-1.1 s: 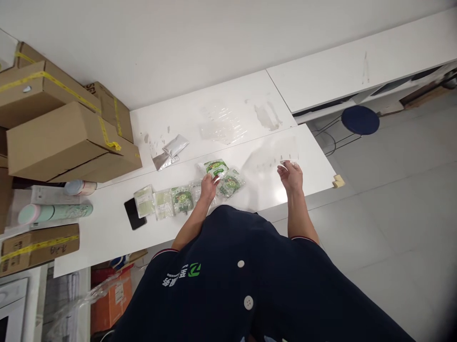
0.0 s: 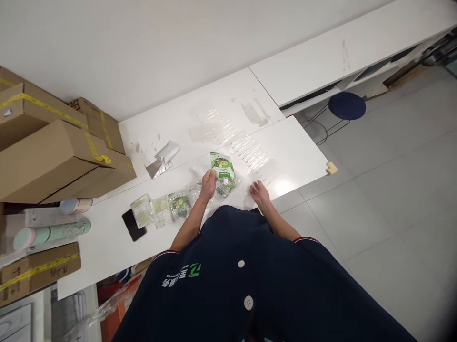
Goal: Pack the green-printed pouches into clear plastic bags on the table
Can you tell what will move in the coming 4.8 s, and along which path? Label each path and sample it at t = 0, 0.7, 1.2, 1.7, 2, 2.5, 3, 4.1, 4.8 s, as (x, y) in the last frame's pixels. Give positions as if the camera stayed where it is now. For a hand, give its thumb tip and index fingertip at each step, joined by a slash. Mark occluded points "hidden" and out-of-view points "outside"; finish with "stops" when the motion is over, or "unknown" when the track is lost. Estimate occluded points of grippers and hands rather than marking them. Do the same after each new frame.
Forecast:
green-printed pouch: (222, 166) (272, 167) (267, 175) (266, 175) (265, 175) (262, 174) (264, 177) (263, 166) (259, 152)
clear plastic bag: (251, 160) (254, 156) (254, 156) (254, 156) (255, 156) (249, 156) (254, 158) (259, 158) (258, 152)
left hand: (215, 169)/(216, 176) (253, 169)/(253, 172) (261, 193)/(261, 189) (268, 185)/(268, 188) (268, 187)/(268, 191) (263, 188)/(262, 191) (261, 190)/(263, 188) (253, 174)/(255, 164) (248, 151)/(244, 149)
right hand: (258, 180)/(257, 183) (282, 165)/(282, 164) (274, 172)/(275, 169) (276, 182)/(267, 173) (272, 179)/(263, 171) (268, 172)/(260, 168) (270, 179)/(263, 173) (266, 168)/(266, 158) (269, 149)/(269, 154)

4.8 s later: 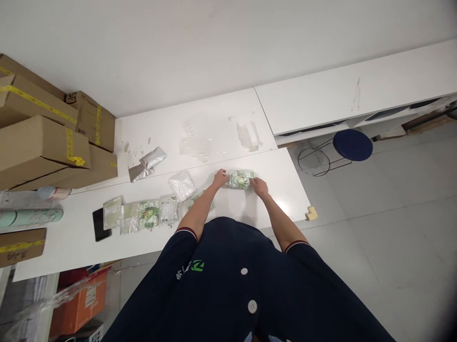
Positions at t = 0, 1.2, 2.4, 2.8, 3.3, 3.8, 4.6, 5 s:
green-printed pouch: (239, 180) (231, 191) (228, 201) stops
clear plastic bag: (239, 179) (233, 188) (228, 199) stops
silver pouch with pale green front: (154, 158) (154, 158) (154, 158) (154, 158) (154, 158) (155, 156) (201, 168) (208, 171)
clear plastic bag: (204, 141) (204, 141) (204, 141) (204, 141) (198, 143) (212, 151) (237, 164) (254, 161)
left hand: (228, 176)/(226, 172) (233, 176)/(232, 176) (221, 189)/(218, 191) (218, 188)/(216, 187) (174, 177)/(177, 177) (152, 163)/(148, 157) (199, 173)/(203, 174) (208, 179)/(211, 180)
right hand: (251, 178)/(250, 183) (246, 180)/(246, 176) (226, 187)/(227, 186) (223, 187)/(222, 187) (201, 154)/(199, 145) unknown

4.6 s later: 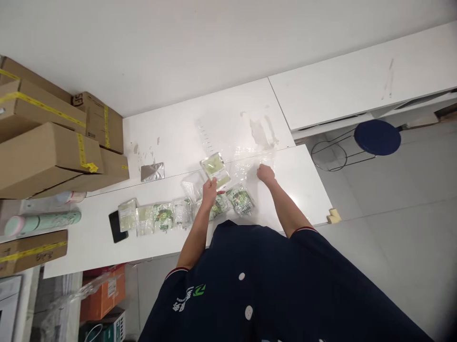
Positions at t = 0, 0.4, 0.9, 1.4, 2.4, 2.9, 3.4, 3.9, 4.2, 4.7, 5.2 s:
silver pouch with pale green front: (216, 170) (223, 174) (271, 176) (271, 184) (273, 187) (264, 176) (260, 176) (259, 171) (255, 165) (260, 165) (261, 180)
clear plastic bag: (251, 163) (271, 161) (267, 171) (270, 174) (269, 172) (263, 169) (260, 171) (261, 167) (256, 163) (261, 164) (262, 176)
left hand: (214, 176)/(217, 177) (224, 183)/(226, 183) (259, 183)/(263, 174) (261, 191)/(264, 184) (265, 193)/(268, 187) (257, 175)/(257, 173) (256, 179)/(256, 176) (253, 178)/(253, 178) (248, 169)/(244, 169) (250, 171)/(244, 163) (263, 184)/(257, 180)
right hand: (256, 168)/(257, 168) (279, 169)/(279, 171) (263, 190)/(264, 191) (269, 194)/(267, 195) (274, 195)/(272, 196) (274, 189)/(269, 183) (269, 181)/(260, 173) (276, 172)/(269, 166) (268, 181)/(265, 178) (264, 172)/(264, 175) (266, 174)/(265, 174)

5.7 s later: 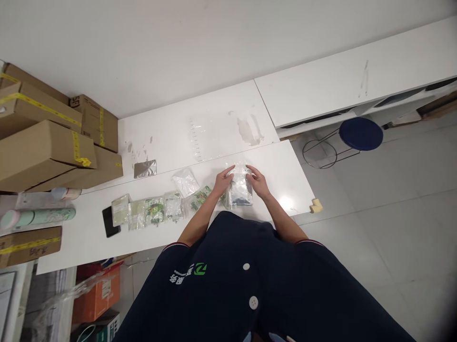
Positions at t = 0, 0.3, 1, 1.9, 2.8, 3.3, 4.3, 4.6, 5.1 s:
silver pouch with pale green front: (240, 191) (239, 193) (228, 178) (212, 172) stops
clear plastic bag: (240, 187) (239, 191) (228, 177) (212, 171) stops
silver foil pouch: (145, 169) (145, 169) (145, 169) hidden (195, 159) (257, 190) (265, 195) (266, 195) (259, 176)
clear plastic bag: (207, 136) (207, 136) (207, 136) (205, 137) (244, 172) (256, 175) (262, 175) (263, 176) (258, 168)
left hand: (235, 174)/(233, 165) (236, 182)/(235, 174) (216, 178)/(216, 178) unknown
right hand: (246, 175)/(246, 166) (243, 180)/(243, 176) (225, 169)/(229, 172) (213, 151)/(220, 147) (260, 182)/(261, 184) (274, 196)/(272, 194) (275, 199)/(278, 198) (276, 197)/(281, 192) (269, 186)/(271, 181)

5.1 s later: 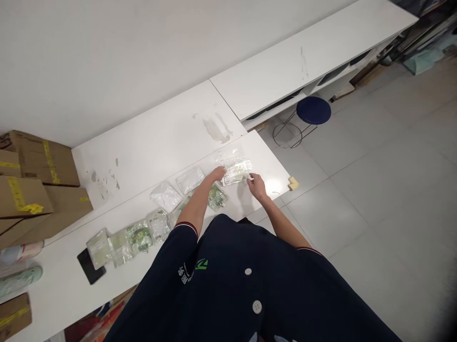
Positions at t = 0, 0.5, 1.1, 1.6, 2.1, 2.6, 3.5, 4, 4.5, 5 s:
silver foil pouch: (237, 172) (230, 172) (223, 167) (227, 163) (236, 169) (235, 186) (236, 203) (225, 207) (181, 200) (149, 205)
clear plastic bag: (234, 164) (229, 162) (225, 162) (228, 161) (236, 166) (235, 182) (236, 201) (223, 206) (179, 199) (148, 204)
left hand: (228, 171)/(226, 171) (223, 172)/(221, 167) (220, 169)/(219, 173) (218, 163)/(210, 161) (228, 177)/(221, 176) (233, 169)/(225, 160) (228, 194)/(228, 195) (215, 199)/(214, 199) (170, 201)/(168, 202) (136, 215)/(128, 212)
right hand: (248, 179)/(249, 174) (240, 176)/(231, 170) (231, 162)/(226, 160) (234, 169)/(233, 173) (239, 163)/(241, 167) (244, 173)/(245, 169) (239, 191)/(239, 189) (219, 188)/(226, 193) (205, 182)/(209, 179) (205, 192)/(207, 191)

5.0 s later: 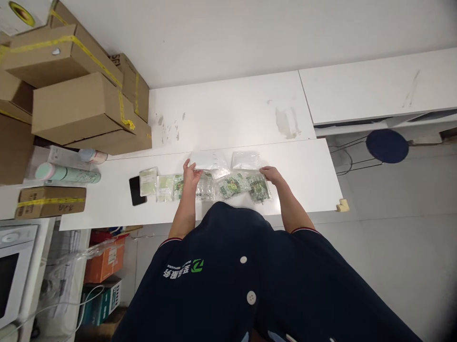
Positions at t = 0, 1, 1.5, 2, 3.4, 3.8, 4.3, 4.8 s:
silver pouch with pale green front: (246, 161) (246, 161) (246, 161) hidden (222, 149) (218, 158) stops
clear plastic bag: (246, 160) (246, 160) (246, 160) hidden (220, 134) (268, 134) (254, 143) (254, 143)
silver foil pouch: (208, 161) (199, 152) (193, 147) stops
clear plastic bag: (208, 159) (236, 159) (248, 184) (247, 180) stops
silver-white pouch in clear wrap: (217, 163) (217, 163) (217, 163) (217, 163) (217, 163) (207, 166) (207, 144) (185, 145)
left hand: (197, 163)/(189, 158) (167, 135)/(171, 134) (153, 144)/(159, 139) (171, 163)/(176, 158) (214, 138)/(216, 142) (202, 162)/(202, 158) (195, 140)/(198, 140) (216, 185)/(218, 177)
right hand: (258, 172)/(259, 172) (262, 144)/(261, 144) (251, 165)/(253, 168) unknown

